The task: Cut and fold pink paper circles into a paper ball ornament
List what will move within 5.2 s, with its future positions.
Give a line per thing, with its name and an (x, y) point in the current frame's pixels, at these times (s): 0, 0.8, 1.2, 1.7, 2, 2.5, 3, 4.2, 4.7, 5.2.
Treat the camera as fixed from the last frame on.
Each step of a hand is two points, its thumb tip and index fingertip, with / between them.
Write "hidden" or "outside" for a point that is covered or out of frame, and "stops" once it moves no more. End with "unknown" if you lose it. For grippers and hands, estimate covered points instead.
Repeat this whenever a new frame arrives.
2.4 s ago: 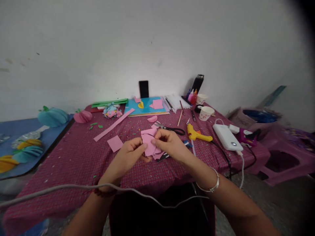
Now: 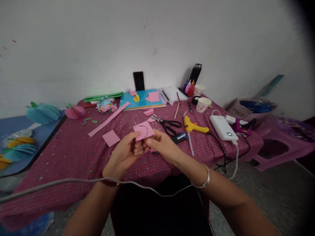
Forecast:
pink paper semicircle template: (141, 132) (141, 131) (139, 130) (139, 132) (139, 132) (137, 134) (139, 135) (139, 135) (138, 139) (128, 136)
folded pink paper stack: (144, 128) (141, 126) (140, 126) (140, 128) (139, 129) (138, 130) (140, 131) (140, 131) (139, 135) (130, 131)
left hand: (143, 133)/(139, 140) (144, 132)/(143, 142) (140, 133)/(141, 145) (132, 130)/(131, 137) (133, 130)/(131, 136) (145, 134)/(141, 147) (147, 137)/(142, 149) (138, 139)/(133, 140) (140, 140)/(137, 142) (133, 137)/(129, 139)
right hand: (146, 141)/(144, 140) (144, 138)/(149, 142) (145, 138)/(149, 143) (144, 139)/(149, 144) (144, 138)/(148, 145) (151, 133)/(148, 146) (145, 140)/(150, 147) (145, 142)/(152, 148) (146, 141)/(154, 147) (167, 128)/(166, 122)

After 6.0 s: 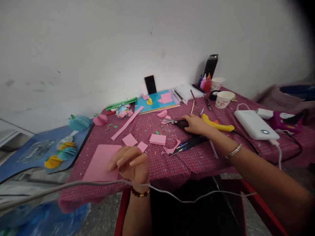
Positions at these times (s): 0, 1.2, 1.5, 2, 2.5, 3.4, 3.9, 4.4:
black-handled scissors: (180, 123) (172, 160) (175, 159) (174, 157) (173, 158) (177, 158) stops
pink paper semicircle template: hidden (144, 139) (148, 138) (150, 138) (148, 138) (149, 138) (149, 136) (151, 138)
folded pink paper stack: (102, 163) (142, 134) (146, 133) (147, 133) (146, 133) (148, 132) (148, 131) (151, 132)
left hand: (113, 164)/(115, 161) (153, 137)/(145, 137) (157, 137)/(152, 141) (158, 137)/(153, 141) (157, 136)/(151, 142) (159, 139)/(152, 142) (158, 139)/(152, 145) (160, 140)/(154, 139)
right hand: (185, 127)/(181, 119) (178, 178)/(162, 153) (181, 178)/(164, 153) (181, 175)/(165, 152) (181, 175)/(166, 154) (184, 175)/(171, 157) (188, 174)/(174, 159) (187, 172)/(172, 160)

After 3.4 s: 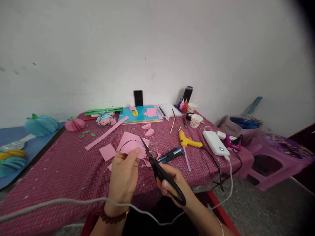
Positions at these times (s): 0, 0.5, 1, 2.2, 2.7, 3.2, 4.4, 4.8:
black-handled scissors: (158, 169) (160, 169) (158, 168) (159, 168) (158, 167) (159, 169) (163, 171) (165, 172)
pink paper semicircle template: (133, 148) (133, 147) (136, 149) (135, 149) (134, 148) (133, 150) (132, 154) (134, 156)
folded pink paper stack: (133, 142) (133, 141) (137, 143) (135, 143) (134, 143) (133, 143) (133, 147) (135, 149)
left hand: (143, 150)/(136, 153) (142, 150)/(136, 156) (144, 151)/(138, 150) (145, 148)/(139, 148) (144, 148)/(137, 148) (141, 151)/(137, 150) (140, 157)/(136, 155) (140, 159)/(137, 157)
right hand: (163, 185)/(152, 169) (167, 184)/(154, 170) (166, 183)/(153, 172) (165, 180)/(155, 175) (166, 179)/(156, 174) (168, 181)/(156, 177) (172, 183)/(157, 172) (172, 185)/(159, 173)

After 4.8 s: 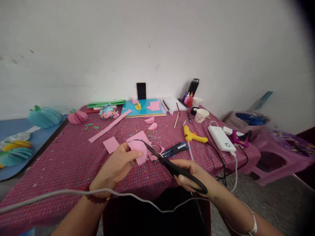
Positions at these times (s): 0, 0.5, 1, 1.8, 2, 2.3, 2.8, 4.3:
black-handled scissors: (170, 167) (171, 168) (173, 169) (175, 171) (177, 171) (179, 171) (181, 173) (181, 165)
pink paper semicircle template: (139, 149) (144, 158) (146, 161) (153, 166) (154, 166) (154, 167) (153, 169) (153, 171)
folded pink paper stack: (140, 143) (145, 153) (147, 155) (154, 162) (155, 162) (155, 164) (154, 167) (153, 172)
left hand: (145, 153)/(142, 151) (150, 164)/(147, 162) (151, 167)/(149, 167) (156, 173)/(155, 171) (155, 172)/(155, 171) (155, 173)/(155, 172) (152, 176)/(152, 177) (151, 174)/(155, 174)
right hand: (178, 180)/(164, 167) (180, 181)/(165, 170) (185, 182)/(167, 169) (184, 185)/(168, 168) (186, 185)/(169, 168) (188, 184)/(170, 169) (187, 187)/(171, 171) (186, 175)/(174, 163)

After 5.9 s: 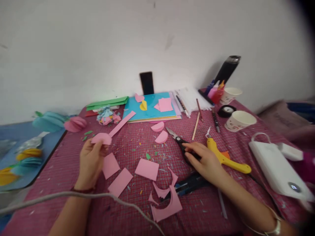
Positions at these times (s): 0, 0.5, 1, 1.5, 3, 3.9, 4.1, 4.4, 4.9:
pink paper semicircle template: (101, 139) (120, 147) (114, 152) (109, 149) (183, 136) (159, 153) (165, 149) (157, 159) (146, 159)
folded pink paper stack: (101, 140) (125, 144) (125, 144) (122, 142) (131, 139) stops
folded pink paper stack: (147, 169) (147, 169) (147, 169) (147, 169) (142, 161) (143, 164) (145, 163) (142, 158) (143, 153)
left hand: (103, 140)/(100, 139) (111, 146)/(112, 146) (110, 150)/(115, 151) (102, 150)/(110, 150) (133, 165)/(139, 160) (130, 166)/(139, 161) (143, 166)/(142, 163) (141, 161)/(139, 163) (147, 162)/(146, 156)
right hand: (187, 153)/(181, 146) (157, 155)/(152, 151) (119, 156)/(113, 147) (113, 151)/(108, 145) (181, 143)/(183, 146) (166, 149)/(159, 143) (164, 150)/(165, 139) (160, 156)/(165, 159) (149, 155)/(153, 159)

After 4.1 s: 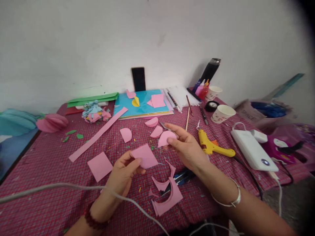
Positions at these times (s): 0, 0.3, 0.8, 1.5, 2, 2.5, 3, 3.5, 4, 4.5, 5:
pink paper semicircle template: (167, 138) (160, 149) (146, 152) (145, 150) (145, 152) (145, 151) (139, 148) (140, 148) (140, 149) (141, 151) (135, 153)
folded pink paper stack: (145, 156) (142, 151) (143, 146) (143, 144) (143, 144) (143, 144) (140, 143) (140, 141) (141, 143) (144, 145) (140, 146)
left hand: (144, 158)/(142, 156) (141, 154)/(138, 157) (147, 154)/(145, 149) (148, 156)/(146, 152) (146, 153)/(146, 153) (146, 154)/(145, 155) (140, 153)/(136, 155) (140, 152)/(136, 155) (141, 153)/(138, 154) (143, 155)/(142, 150) (137, 154)/(137, 149)
right hand: (166, 139)/(165, 128) (162, 145)/(167, 148) (150, 146)/(154, 150) (150, 146)/(153, 150) (149, 147)/(152, 151) (148, 148)/(152, 151) (147, 149)/(153, 153) (146, 148)/(153, 152) (147, 150)/(152, 148) (144, 155)/(142, 152) (153, 150)/(152, 148)

